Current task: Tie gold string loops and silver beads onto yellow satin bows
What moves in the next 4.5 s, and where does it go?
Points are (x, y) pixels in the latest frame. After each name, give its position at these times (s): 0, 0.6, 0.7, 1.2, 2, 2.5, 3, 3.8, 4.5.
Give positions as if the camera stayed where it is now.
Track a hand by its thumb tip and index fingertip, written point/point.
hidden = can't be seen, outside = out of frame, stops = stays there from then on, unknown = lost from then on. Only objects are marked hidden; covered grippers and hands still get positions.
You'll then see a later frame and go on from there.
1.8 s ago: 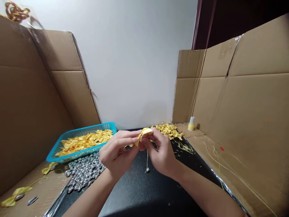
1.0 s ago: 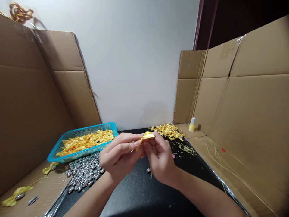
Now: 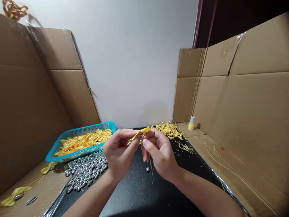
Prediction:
yellow satin bow: (141, 131) (141, 131) (141, 131) (142, 135) (143, 133) (148, 129) (147, 132) (160, 149) (163, 162)
silver bead: (148, 169) (148, 169) (148, 169) (148, 169) (148, 169) (148, 169) (148, 169) (148, 169) (150, 160)
gold string with needle: (151, 166) (151, 168) (151, 169) (152, 169) (147, 158) (151, 152) (154, 149) (161, 137) (157, 159)
left hand: (140, 135)/(137, 136) (140, 135)/(138, 136) (140, 136)/(138, 136) (140, 141)/(139, 143) (139, 139)/(139, 141) (143, 133)/(145, 136) (147, 133)/(146, 136) (158, 154)/(159, 156) (150, 162)/(152, 161)
right hand: (143, 140)/(145, 143) (144, 140)/(146, 142) (144, 139)/(146, 141) (143, 141)/(144, 146) (144, 143)/(144, 147) (158, 120)/(153, 124) (147, 129)/(148, 131) (160, 121)/(162, 119) (156, 152)/(157, 152)

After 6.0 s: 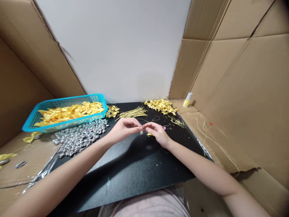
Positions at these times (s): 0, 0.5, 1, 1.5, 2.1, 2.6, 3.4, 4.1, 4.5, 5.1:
yellow satin bow: (150, 134) (142, 134) (143, 135) (150, 130) (144, 132) (143, 139) (140, 135) (144, 132) (144, 134) (146, 135)
silver bead: (141, 132) (141, 133) (141, 135) hidden hidden hidden hidden (148, 141) (148, 145) (151, 147)
gold string with needle: (144, 128) (143, 120) (144, 122) (148, 118) (154, 125) (154, 130) (151, 135) (149, 138) (148, 140) hidden
left hand: (143, 130)/(142, 132) (145, 107)/(142, 109) (140, 108)/(141, 105) (151, 134)/(152, 130) (146, 131)/(147, 133) (145, 135)/(145, 137) (144, 136)/(142, 130) (145, 135)/(143, 137) (146, 137)/(144, 137) (145, 139)/(141, 140)
right hand: (145, 129)/(144, 128) (145, 128)/(142, 125) (142, 109)/(142, 109) (145, 106)/(144, 106) (161, 109)/(160, 109) (163, 116)/(163, 115) (159, 123)/(157, 124) (149, 131)/(148, 133) (150, 138)/(145, 134) (149, 141)/(152, 137)

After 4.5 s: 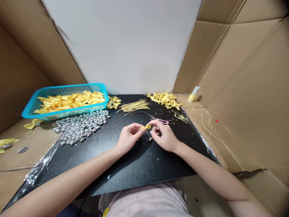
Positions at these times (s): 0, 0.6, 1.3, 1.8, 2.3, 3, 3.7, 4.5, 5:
left hand: (147, 130)/(145, 130) (147, 133)/(143, 133) (146, 133)/(143, 134) (146, 133)/(143, 135) (145, 134)/(145, 135) (145, 131)/(143, 130) (146, 132)/(146, 126) (146, 132)/(146, 124) (143, 130)/(143, 123)
right hand: (152, 132)/(148, 127) (151, 134)/(154, 131) (151, 134)/(154, 131) (151, 135)/(154, 131) (150, 134)/(154, 131) (148, 132)/(153, 132) (147, 131)/(149, 132) (148, 130)/(148, 131) (150, 129)/(151, 132)

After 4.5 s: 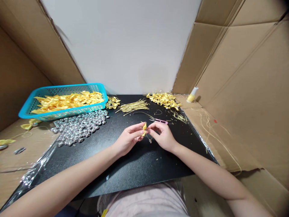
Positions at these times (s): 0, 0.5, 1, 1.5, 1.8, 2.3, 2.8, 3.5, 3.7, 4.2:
right hand: (147, 131)/(147, 131) (150, 129)/(150, 132) (149, 130)/(151, 134) stops

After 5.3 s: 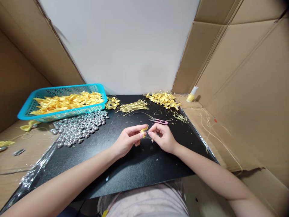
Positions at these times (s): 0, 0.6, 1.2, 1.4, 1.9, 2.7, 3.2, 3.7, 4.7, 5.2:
yellow satin bow: (144, 132) (144, 133) (145, 135) (145, 136) (145, 135) (144, 134) (145, 136) (146, 135) (147, 138) (147, 136)
silver bead: (152, 140) hidden hidden hidden (146, 142) (144, 141) (145, 141) (145, 142) hidden hidden
gold string with needle: (148, 136) (148, 136) hidden hidden hidden hidden hidden (150, 127) (148, 122) (146, 122)
left hand: (146, 135)/(147, 127) (146, 136)/(148, 129) (147, 139)/(150, 132) (147, 138)/(150, 132) (146, 140)/(146, 132) (148, 136)/(148, 130) (148, 138)/(148, 134) (148, 138)/(149, 136) (147, 135)/(152, 138) (148, 137)/(151, 137)
right hand: (148, 134)/(150, 136) (150, 134)/(152, 137) (149, 136)/(151, 139) (149, 136)/(151, 140) (147, 135)/(147, 137) (145, 134)/(144, 133) (146, 130)/(145, 133) (150, 123)/(151, 126) (145, 100)/(146, 100) (143, 107)/(143, 105)

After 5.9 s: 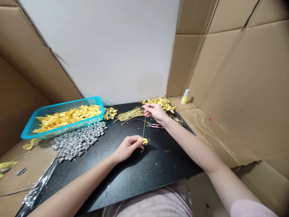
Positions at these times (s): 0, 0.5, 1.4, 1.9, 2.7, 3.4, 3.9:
yellow satin bow: (144, 140) (144, 142) (140, 134) (138, 134) (137, 130) (136, 131) (136, 134)
left hand: (145, 141)/(147, 145) (145, 142)/(146, 147) (139, 133)/(142, 136) (142, 137)/(144, 138) (137, 132)/(140, 129) (135, 130)/(136, 129) (134, 135)/(135, 135)
right hand: (142, 107)/(142, 108) (140, 107)/(141, 108) (138, 124)/(137, 125) (138, 123)/(137, 124) (137, 123)/(136, 124) (138, 129)/(139, 129) (141, 130)/(140, 131)

